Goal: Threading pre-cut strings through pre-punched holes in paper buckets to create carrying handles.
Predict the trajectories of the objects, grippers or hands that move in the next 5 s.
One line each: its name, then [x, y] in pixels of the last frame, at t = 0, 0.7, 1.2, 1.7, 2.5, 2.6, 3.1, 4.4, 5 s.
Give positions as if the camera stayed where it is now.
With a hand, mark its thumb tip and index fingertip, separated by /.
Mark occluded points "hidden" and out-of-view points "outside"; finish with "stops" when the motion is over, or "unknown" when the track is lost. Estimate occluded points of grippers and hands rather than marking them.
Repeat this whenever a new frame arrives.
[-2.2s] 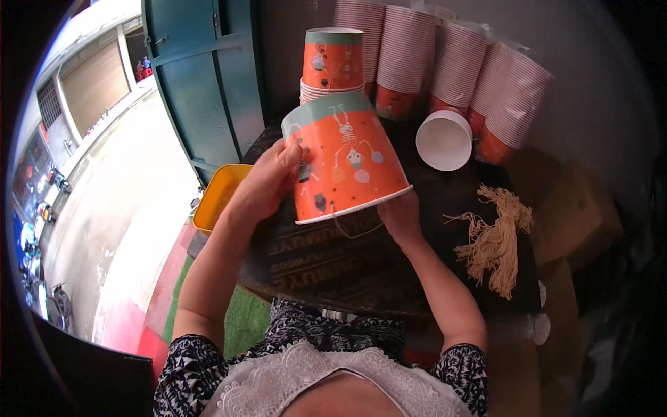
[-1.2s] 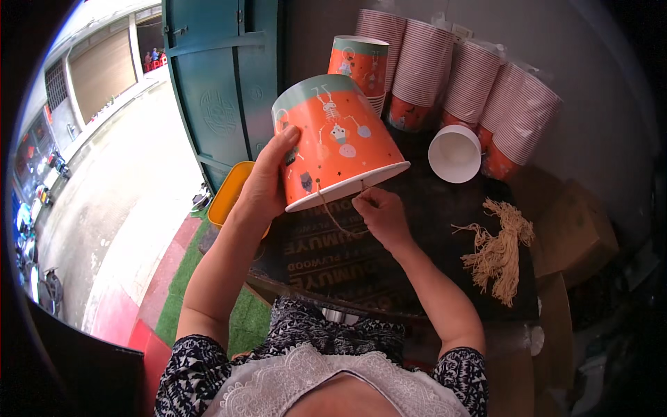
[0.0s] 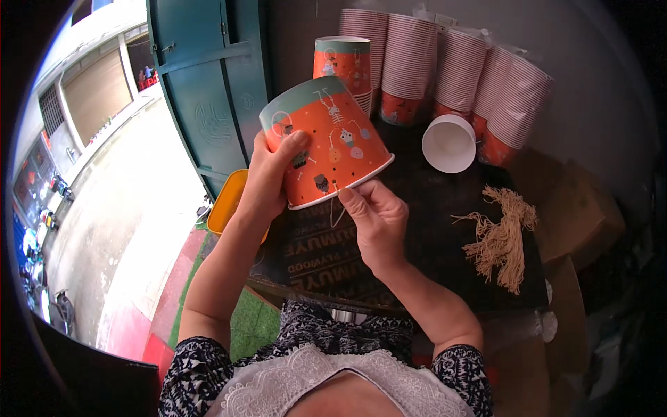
orange printed paper bucket: [325, 143] [262, 114] [237, 108] [231, 86] [279, 34] [289, 32] [316, 25] [343, 50] [343, 54]
beige handle string: [333, 219] [283, 176] [260, 157] [250, 126] [295, 72] [303, 71] hidden hidden hidden
left hand: [301, 132]/[294, 123] [242, 118]/[218, 104] [218, 107]/[201, 105] [215, 85]/[208, 81] [264, 30]/[250, 30] [274, 27]/[257, 26] [302, 18]/[291, 14] [340, 45]/[313, 25] [340, 50]/[321, 29]
right hand: [345, 193]/[345, 201] [384, 215]/[384, 221] [398, 208]/[397, 215] [395, 216]/[394, 223] [390, 226]/[391, 229] [389, 227]/[390, 231] [385, 232]/[387, 233] stops

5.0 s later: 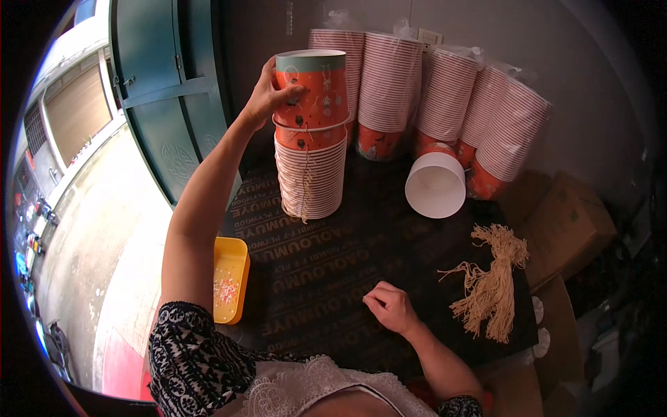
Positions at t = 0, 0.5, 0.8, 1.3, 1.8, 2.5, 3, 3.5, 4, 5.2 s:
orange printed paper bucket: [311, 90] [311, 95] [311, 98] [308, 102] [309, 103] [325, 108] [318, 107] [310, 105] stops
left hand: [305, 89]/[284, 59] [307, 95]/[286, 64] [306, 98]/[284, 67] [303, 104]/[281, 71] [304, 106]/[282, 73] [359, 65]/[332, 56] unknown

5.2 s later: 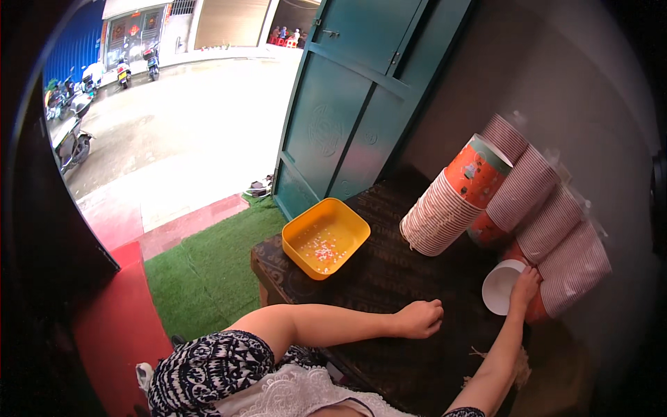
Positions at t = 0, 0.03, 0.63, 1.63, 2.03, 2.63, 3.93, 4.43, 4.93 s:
orange printed paper bucket: [505, 287] [506, 286] [503, 290] [471, 282] [462, 292] [446, 293] stops
beige handle string: hidden hidden hidden hidden hidden hidden [498, 354] [478, 352] [482, 362]
left hand: [439, 323]/[435, 319] [438, 324]/[435, 319] [438, 325]/[433, 321] [420, 290]/[426, 264] [434, 316]/[442, 263] [428, 321]/[459, 276] [422, 275]/[430, 257] [416, 245]/[423, 238] [411, 238]/[416, 231]
right hand: [525, 274]/[528, 270] [526, 274]/[528, 270] [525, 278]/[525, 270] [502, 295]/[503, 297] [487, 307]/[482, 310] [458, 315]/[455, 307] [444, 331]/[454, 320] [474, 354]/[478, 351] [454, 346]/[454, 345]

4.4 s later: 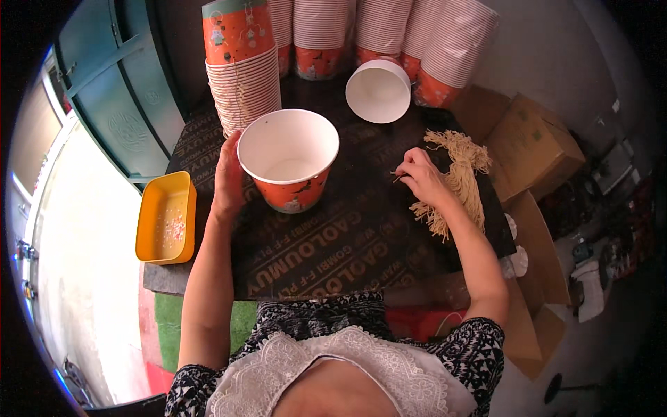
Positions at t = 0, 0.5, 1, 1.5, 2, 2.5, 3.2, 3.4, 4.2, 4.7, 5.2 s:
orange printed paper bucket: [289, 160] [289, 160] [289, 160] [289, 160] [289, 160] [289, 160] [289, 160] [289, 162] [279, 159] [277, 157] [300, 152]
beige handle string: [402, 175] [417, 182] [369, 210] [363, 226] [376, 225] [383, 214] [379, 219] [379, 220] [377, 211] hidden hidden
left hand: [224, 148]/[240, 129] [215, 146]/[229, 131] [254, 187]/[252, 198] [293, 224]/[291, 241] [280, 208]/[278, 217] [266, 208]/[264, 218] [287, 155]/[297, 139] [305, 166]/[316, 161] [311, 167]/[302, 168] [318, 197]/[305, 191] [321, 201]/[317, 202]
right hand: [403, 178]/[404, 173] [376, 186]/[376, 185] [309, 218]/[312, 215] [302, 234]/[306, 228] [318, 222]/[322, 230] [328, 189]/[334, 198] [322, 180]/[326, 187] [321, 178]/[326, 185] [318, 176]/[324, 159] [326, 195]/[329, 191] [329, 206]/[331, 201]

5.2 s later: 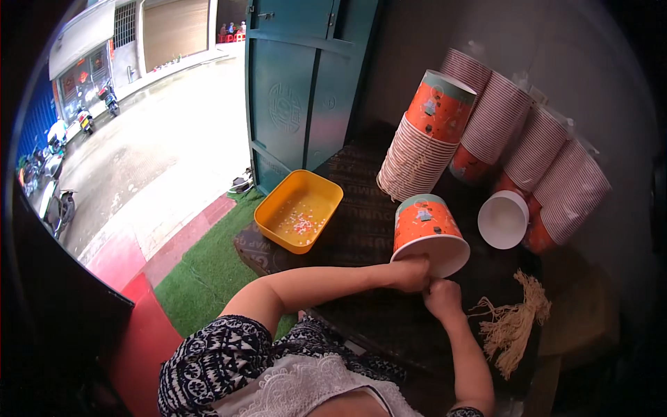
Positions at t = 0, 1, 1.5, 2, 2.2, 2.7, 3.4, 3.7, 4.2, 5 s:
left hand: [423, 280]/[418, 279] [438, 269]/[431, 273] [438, 268]/[431, 270] [435, 271]/[430, 271] [434, 275]/[429, 274] [427, 269]/[425, 267] [425, 286]/[427, 281] [430, 287]/[431, 281] [428, 272]/[427, 269] [427, 269]/[427, 267]
right hand: [424, 287]/[428, 285] [437, 280]/[437, 267] [435, 282]/[438, 272] [437, 282]/[440, 278] [436, 281]/[437, 278] [422, 287]/[424, 285] [434, 276]/[432, 285] [436, 276]/[433, 284] [387, 337]/[381, 323] [442, 268]/[443, 259]

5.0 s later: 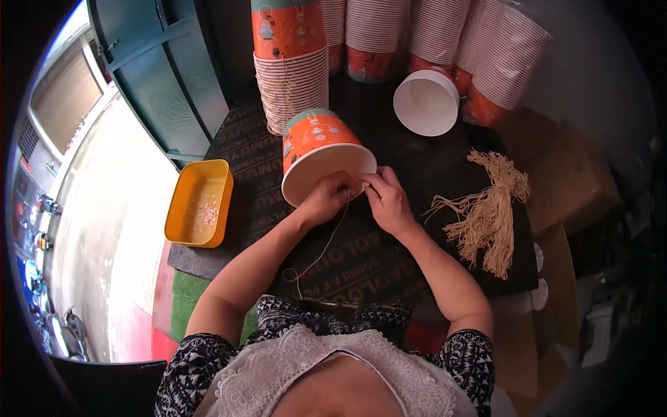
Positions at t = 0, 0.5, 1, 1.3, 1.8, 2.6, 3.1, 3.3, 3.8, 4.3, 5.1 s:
left hand: [354, 195]/[354, 192] [355, 196]/[352, 193] [350, 197]/[348, 196] [349, 198]/[350, 197] [350, 195]/[345, 195] [350, 199]/[346, 198] [353, 198]/[355, 191] [351, 198]/[354, 187] [345, 198]/[342, 190] [346, 198]/[342, 193] [337, 186]/[334, 184]
right hand: [370, 187]/[365, 177] [365, 191]/[364, 183] [364, 191]/[360, 181] [361, 192]/[361, 186] [357, 199]/[357, 194] [359, 195]/[356, 188] [362, 192]/[358, 183] [361, 192]/[356, 181] [362, 191]/[355, 182] [360, 196]/[357, 190] [362, 208]/[361, 205]

